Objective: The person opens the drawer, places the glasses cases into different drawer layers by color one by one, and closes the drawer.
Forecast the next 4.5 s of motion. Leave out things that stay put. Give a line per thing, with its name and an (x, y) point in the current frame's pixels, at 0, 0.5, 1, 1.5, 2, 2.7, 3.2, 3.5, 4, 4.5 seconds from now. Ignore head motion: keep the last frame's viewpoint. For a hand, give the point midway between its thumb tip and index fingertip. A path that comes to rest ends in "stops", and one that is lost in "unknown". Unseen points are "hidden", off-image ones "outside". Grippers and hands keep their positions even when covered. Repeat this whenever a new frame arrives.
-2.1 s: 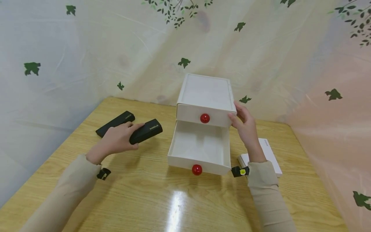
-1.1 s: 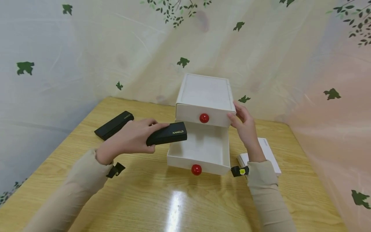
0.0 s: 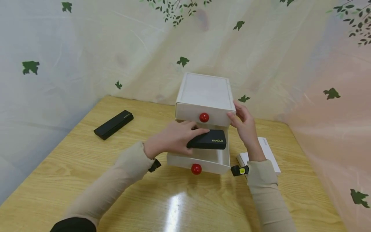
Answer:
black glasses case: (202, 139) (203, 142) (201, 144) (201, 138) (199, 131) stops
left hand: (201, 141) (203, 143) (201, 147) (202, 139) (201, 132) (201, 131) (200, 135) (195, 135) (184, 132) (156, 128)

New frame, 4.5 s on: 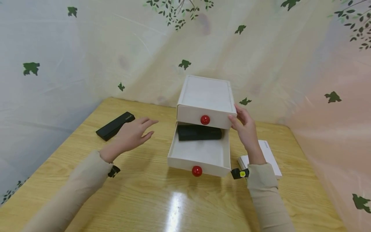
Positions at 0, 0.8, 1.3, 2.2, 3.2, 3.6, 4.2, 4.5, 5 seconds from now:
black glasses case: (115, 126) (119, 125) (121, 124) (121, 125) (123, 126) (129, 123) (148, 123) (160, 126) (165, 135)
left hand: (156, 127) (123, 126) (122, 126) (121, 127) (122, 126) (129, 124) (146, 126) (156, 130) (162, 138)

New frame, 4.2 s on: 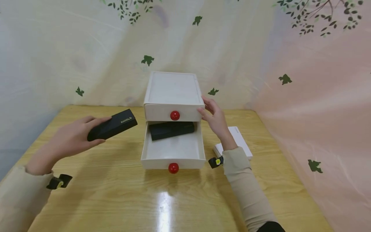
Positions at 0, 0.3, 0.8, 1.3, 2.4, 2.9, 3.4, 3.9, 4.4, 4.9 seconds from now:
black glasses case: (110, 128) (123, 129) (129, 138) (154, 139) (174, 144) stops
left hand: (109, 131) (120, 133) (127, 141) (151, 142) (175, 146) (175, 147) (176, 147) (175, 146) stops

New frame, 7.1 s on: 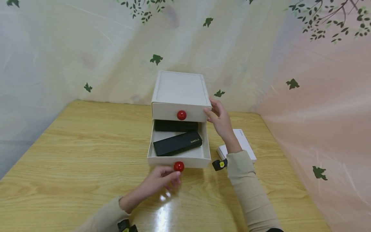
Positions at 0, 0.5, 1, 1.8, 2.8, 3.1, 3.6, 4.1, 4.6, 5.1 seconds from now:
white drawer with red knob: (179, 161) (179, 159) (182, 156) (182, 141) (182, 135) stops
left hand: (181, 177) (181, 172) (184, 170) (184, 152) (185, 143) (185, 142) (185, 139) (183, 141) (163, 126) (155, 108)

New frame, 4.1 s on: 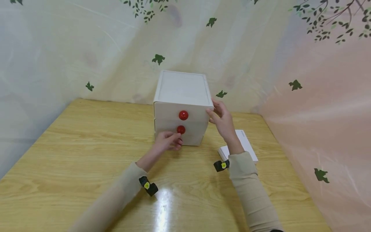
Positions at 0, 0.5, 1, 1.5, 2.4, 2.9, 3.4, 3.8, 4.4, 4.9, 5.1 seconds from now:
white drawer with red knob: (185, 140) (185, 140) (185, 140) (185, 140) (185, 140) (185, 140) (185, 140) (185, 140) (185, 140) (174, 139) (174, 139)
left hand: (181, 136) (161, 119) (155, 102) (160, 101) stops
right hand: (209, 103) (208, 103) (208, 103) (208, 103) (212, 118) (206, 131) (193, 140) (186, 140) (182, 142) (180, 140) (179, 140)

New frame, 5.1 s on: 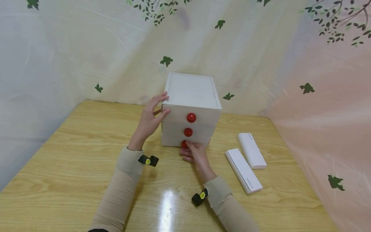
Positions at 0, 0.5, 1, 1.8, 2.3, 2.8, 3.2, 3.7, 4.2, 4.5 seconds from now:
white drawer with red knob: (185, 142) (185, 142) (188, 150) (188, 159) (188, 165) (188, 170) (188, 173) (187, 176) stops
right hand: (187, 142) (186, 143) (188, 153) (188, 162) (188, 169) (188, 174) (188, 177) (188, 180) (196, 185) (209, 188)

